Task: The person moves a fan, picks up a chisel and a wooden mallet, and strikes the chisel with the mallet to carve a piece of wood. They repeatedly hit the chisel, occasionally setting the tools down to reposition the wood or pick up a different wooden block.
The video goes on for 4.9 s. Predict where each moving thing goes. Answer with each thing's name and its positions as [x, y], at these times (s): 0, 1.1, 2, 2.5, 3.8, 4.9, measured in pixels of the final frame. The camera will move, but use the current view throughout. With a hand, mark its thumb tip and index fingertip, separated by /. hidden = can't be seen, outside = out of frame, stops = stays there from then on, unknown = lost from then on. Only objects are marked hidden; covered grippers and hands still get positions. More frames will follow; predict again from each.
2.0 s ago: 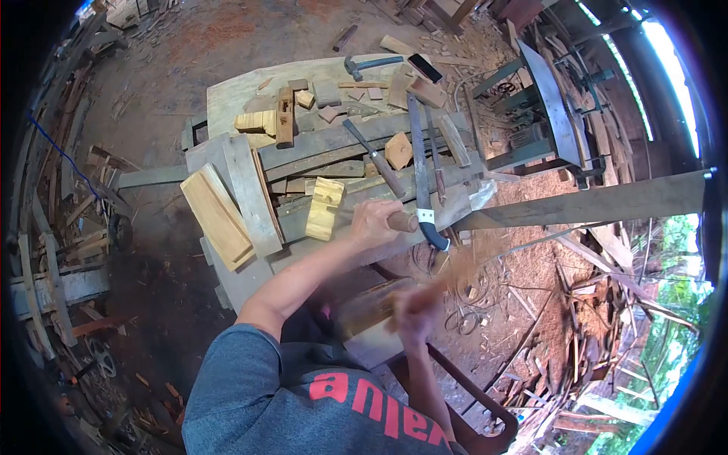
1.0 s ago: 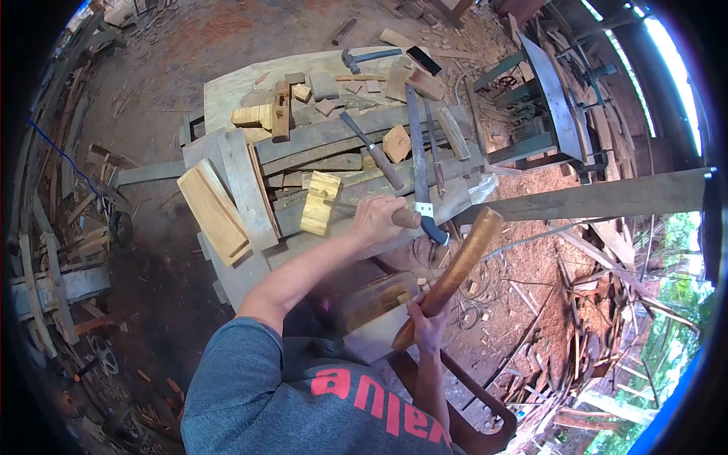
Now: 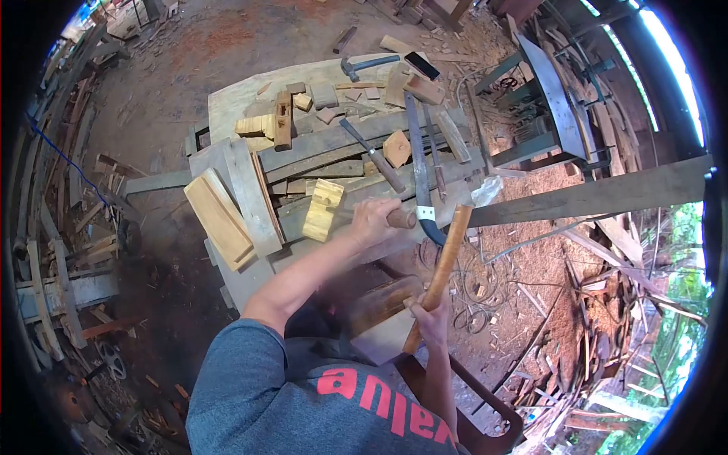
wooden club mallet: [440, 276] [491, 322] [404, 282] [436, 293] [430, 300] [341, 199]
chisel with round wooden handle: [374, 216] [373, 234] [367, 231] [367, 233] [317, 198] [315, 217]
left hand: [398, 220]/[393, 212] [403, 244]/[392, 234] [395, 239]/[392, 231] [397, 249]/[398, 236] [345, 185]/[333, 192] [339, 213]/[332, 207]
right hand: [409, 303]/[424, 291] [424, 311]/[450, 300] [392, 309]/[411, 298] [399, 320]/[419, 308] [398, 331]/[417, 314] [390, 272]/[401, 236]

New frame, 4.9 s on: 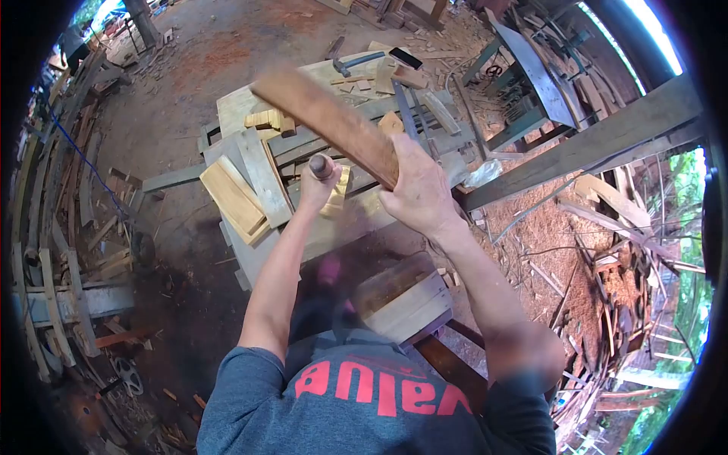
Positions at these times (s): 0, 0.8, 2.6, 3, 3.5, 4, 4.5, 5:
wooden club mallet: [339, 125] [394, 299] [389, 258] [390, 264] [406, 235] [440, 188] [445, 179] [426, 190]
chisel with round wooden handle: [321, 174] [280, 187] hidden [348, 340] [333, 298] [392, 197] [387, 186] [380, 184]
left hand: [341, 169]/[335, 164] [286, 174]/[282, 180] [347, 348]/[349, 351] [360, 337]/[359, 336] [351, 292]/[338, 286] [413, 206]/[413, 191] [410, 191]/[407, 177] [407, 187]/[402, 175]
right hand: [388, 188]/[391, 150] [389, 332]/[398, 315] [418, 269]/[406, 254] [418, 271]/[405, 256] [426, 258]/[419, 237] [434, 221]/[436, 203] [432, 212]/[436, 190] [421, 221]/[427, 202]

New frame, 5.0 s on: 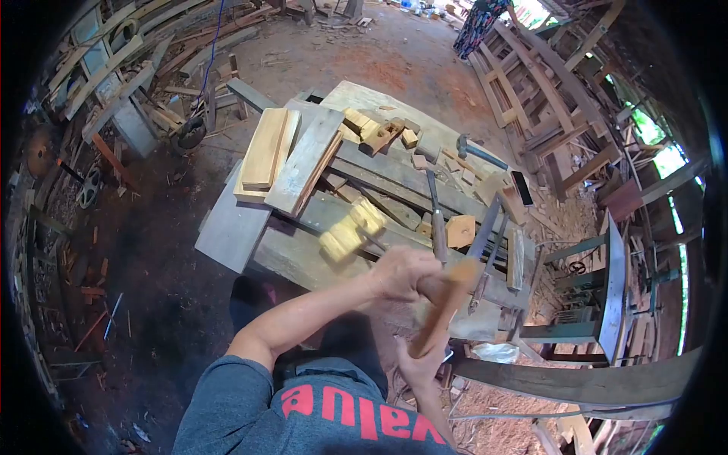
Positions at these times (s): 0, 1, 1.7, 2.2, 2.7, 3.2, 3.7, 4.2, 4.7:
wooden club mallet: [441, 315] [462, 312] [409, 307] [401, 309] [397, 257] [384, 254] [387, 261] [401, 255] [456, 289]
chisel with round wooden handle: [400, 263] [404, 251] [305, 269] [296, 283] [287, 286] [235, 320] [269, 310] [383, 322] [394, 277]
yellow notched wood block: [351, 230] [351, 230] [347, 231] [341, 242] [335, 246] [329, 243] stops
left hand: [425, 292]/[432, 273] [427, 277]/[437, 259] [349, 272]/[345, 238] [333, 284]/[341, 253] [324, 284]/[327, 251] [269, 312]/[256, 290] [311, 307]/[302, 282] [406, 333]/[425, 309] [426, 298]/[427, 283]
right hand: [405, 342]/[431, 328] [414, 340]/[449, 326] [384, 342]/[408, 333] [383, 343]/[409, 328] [391, 296]/[418, 280] [367, 286]/[395, 275] [383, 288]/[413, 285] [391, 308]/[405, 290] [432, 318]/[444, 310]

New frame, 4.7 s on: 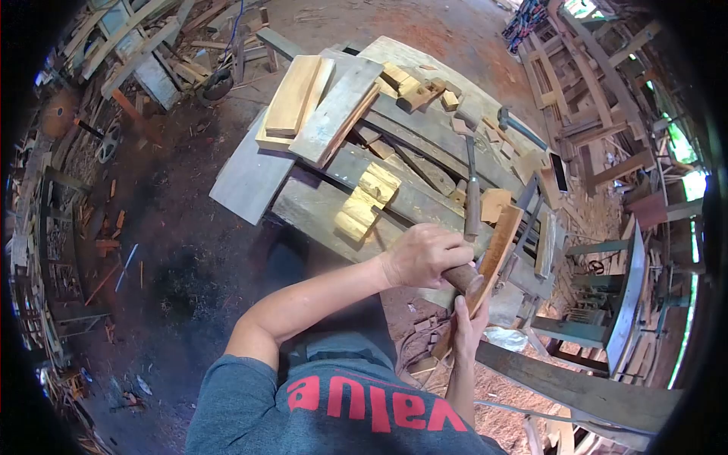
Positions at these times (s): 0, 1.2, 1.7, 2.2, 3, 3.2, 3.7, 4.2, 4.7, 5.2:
wooden club mallet: [488, 270] [553, 362] [472, 281] [516, 317] [474, 296] [537, 381] [470, 280] [454, 283] [447, 279] [473, 262]
chisel with round wooden handle: [428, 248] [426, 233] [419, 228] [426, 243] [423, 235] [419, 235] [403, 216] [321, 174] [331, 232] [302, 152]
left hand: [459, 276]/[464, 260] [456, 250]/[455, 237] [454, 247]/[452, 233] [447, 262]/[456, 250] [450, 256]/[457, 243] [451, 252]/[456, 239] [436, 227]/[433, 215] [351, 179]/[338, 165] [375, 234]/[363, 203] [309, 118]/[300, 133]
right hand: [459, 298]/[472, 289] [505, 358]/[535, 326] [433, 322]/[460, 301] [461, 337]/[486, 323] [436, 329]/[468, 311] [491, 368]/[516, 338] [435, 318]/[464, 297] [424, 313]/[450, 302] [418, 316]/[446, 301] [435, 307]/[470, 287]

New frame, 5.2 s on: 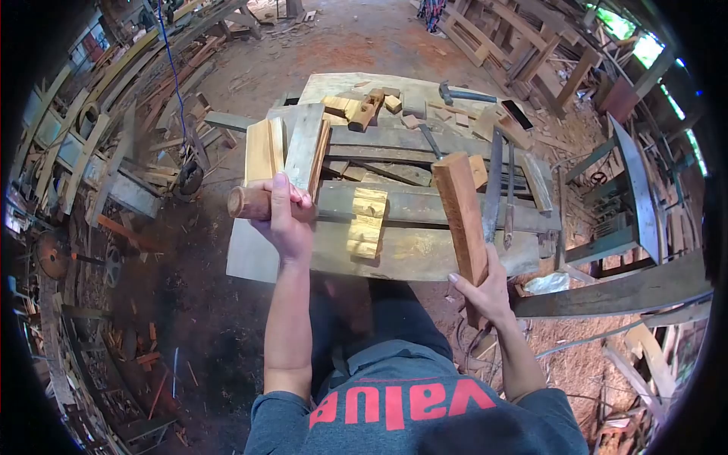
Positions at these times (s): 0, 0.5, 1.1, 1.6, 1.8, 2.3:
wooden club mallet: [465, 227] [412, 193] [195, 134] [173, 178] [232, 184] [345, 151]
chisel with round wooden handle: [284, 204] [296, 207] [300, 210] [298, 214] [306, 212] [304, 209]
left hand: [278, 176]/[277, 190] [291, 180]/[288, 193] [302, 187]/[291, 194] [303, 189]/[288, 187] [302, 191]/[286, 189] [305, 187]/[293, 196]
right hand: [451, 279]/[474, 249] [429, 254]/[448, 210] [282, 180]/[274, 117] [222, 213]/[227, 164] [279, 213]/[287, 160] [401, 219]/[415, 165]

